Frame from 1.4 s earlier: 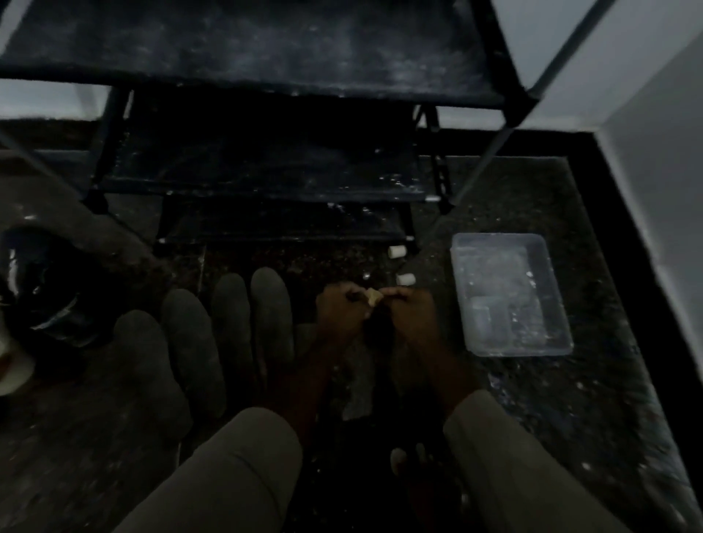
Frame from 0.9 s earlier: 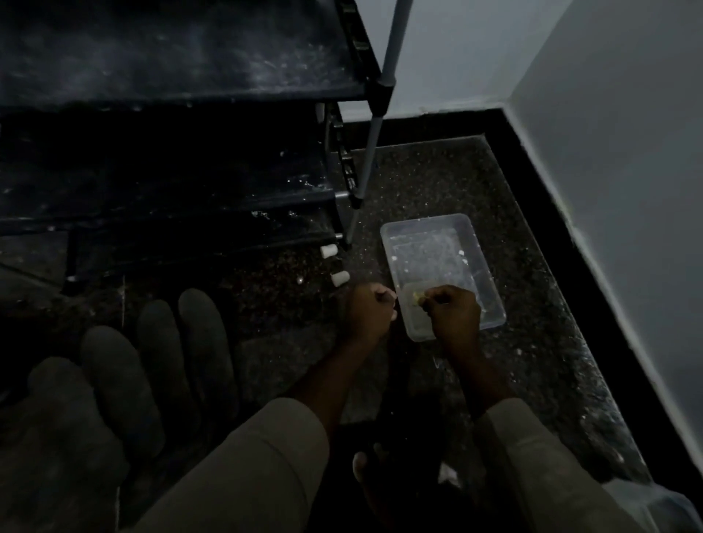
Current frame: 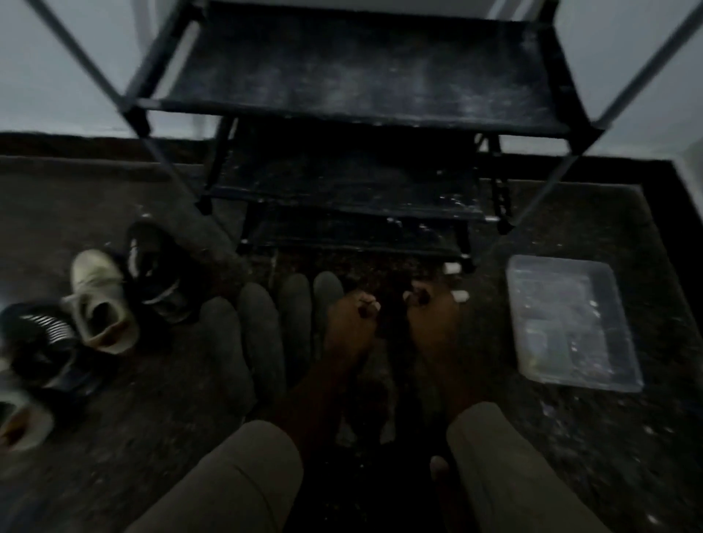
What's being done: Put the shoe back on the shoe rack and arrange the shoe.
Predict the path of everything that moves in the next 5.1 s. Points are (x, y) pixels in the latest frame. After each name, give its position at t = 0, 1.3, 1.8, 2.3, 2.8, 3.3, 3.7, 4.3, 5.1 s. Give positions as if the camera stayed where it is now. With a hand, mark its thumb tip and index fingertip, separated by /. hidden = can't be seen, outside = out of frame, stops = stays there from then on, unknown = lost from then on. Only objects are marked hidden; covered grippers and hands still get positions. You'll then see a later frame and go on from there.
grey insole: (226, 352) (223, 344) (226, 344) (225, 352) (225, 322) (214, 246) (219, 113) (252, 81) (242, 66)
grey insole: (263, 341) (251, 326) (254, 326) (248, 338) (267, 306) (288, 235) (291, 99) (307, 76) (299, 70)
left hand: (376, 307)/(375, 304) (231, 354)/(183, 352) (227, 353)/(210, 356) (212, 352)/(203, 361) (203, 330)/(201, 332) (184, 260)/(180, 265) (187, 99)/(166, 113) (223, 52)/(209, 64) (217, 34)/(202, 23)
right hand: (411, 298)/(414, 289) (249, 336)/(266, 307) (257, 334)/(273, 326) (251, 334)/(259, 333) (272, 306)/(268, 292) (297, 229)/(289, 221) (297, 73)/(310, 64) (324, 54)/(327, 58) (304, 42)/(318, 21)

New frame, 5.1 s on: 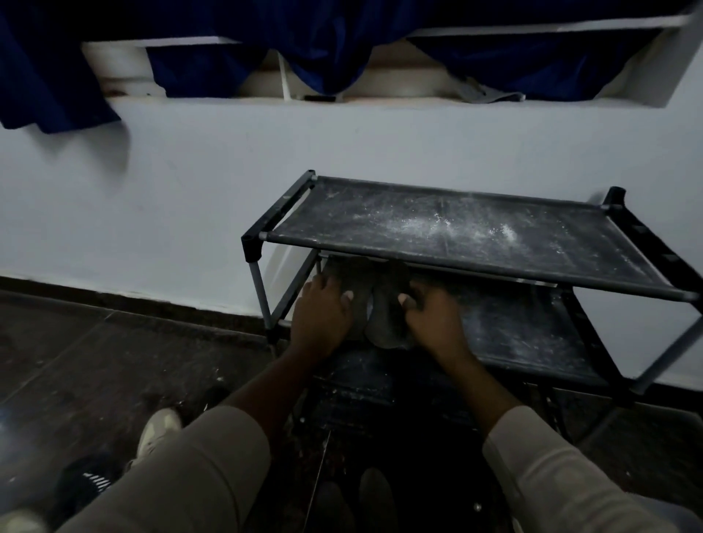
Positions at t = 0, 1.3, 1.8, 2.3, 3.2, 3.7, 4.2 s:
grey insole: (332, 508) hidden hidden outside (383, 416) (413, 320) (427, 315)
grey insole: (377, 502) (379, 521) outside outside (457, 416) (462, 324) (462, 319)
right hand: (402, 299)/(410, 285) outside outside outside (483, 450)/(485, 467) (477, 329)/(484, 336) (480, 321)/(484, 321)

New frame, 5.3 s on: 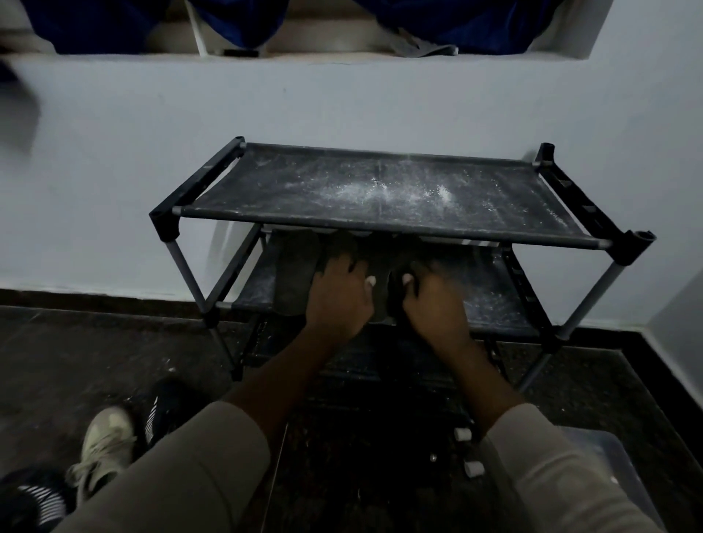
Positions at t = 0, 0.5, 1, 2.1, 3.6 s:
grey insole: (376, 275) (352, 268) (352, 268) hidden hidden
grey insole: (417, 266) (401, 283) (401, 283) hidden hidden
black sneaker with white stripes: (35, 502) (35, 502) (35, 502) outside (155, 466)
black sneaker with white stripes: (167, 409) (167, 409) (167, 409) (188, 463) hidden
left hand: (369, 280)/(359, 265) (312, 306)/(309, 279) (116, 447)/(116, 417) outside (189, 510)/(190, 504)
right hand: (409, 281)/(410, 278) (346, 302)/(353, 275) (173, 401)/(185, 372) outside/(179, 522) unknown

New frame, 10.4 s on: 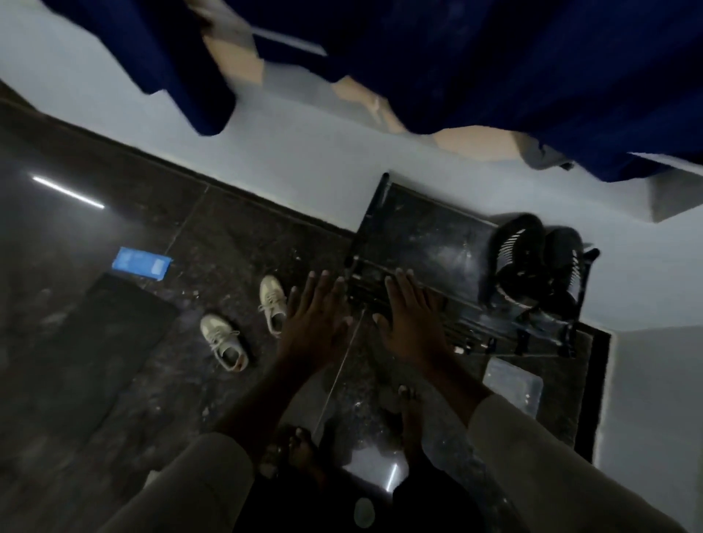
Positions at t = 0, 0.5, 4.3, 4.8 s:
beige lace-up sneaker: (224, 342) (224, 342) hidden (315, 329)
beige lace-up sneaker: (274, 303) (274, 303) hidden (271, 341)
left hand: (348, 320)/(336, 282) (246, 357)/(230, 329) unknown
right hand: (377, 318)/(390, 281) (273, 346)/(277, 313) unknown

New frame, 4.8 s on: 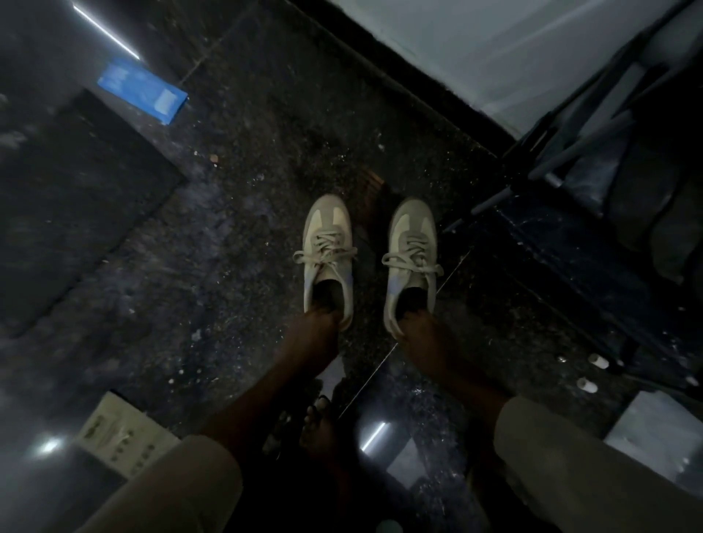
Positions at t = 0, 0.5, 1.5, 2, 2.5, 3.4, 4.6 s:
beige lace-up sneaker: (412, 264) (451, 262) hidden hidden outside hidden hidden
beige lace-up sneaker: (327, 260) (316, 257) hidden outside outside hidden hidden
left hand: (331, 331)/(337, 326) (325, 407)/(331, 395) unknown
right hand: (408, 342)/(409, 347) (439, 401)/(447, 396) unknown

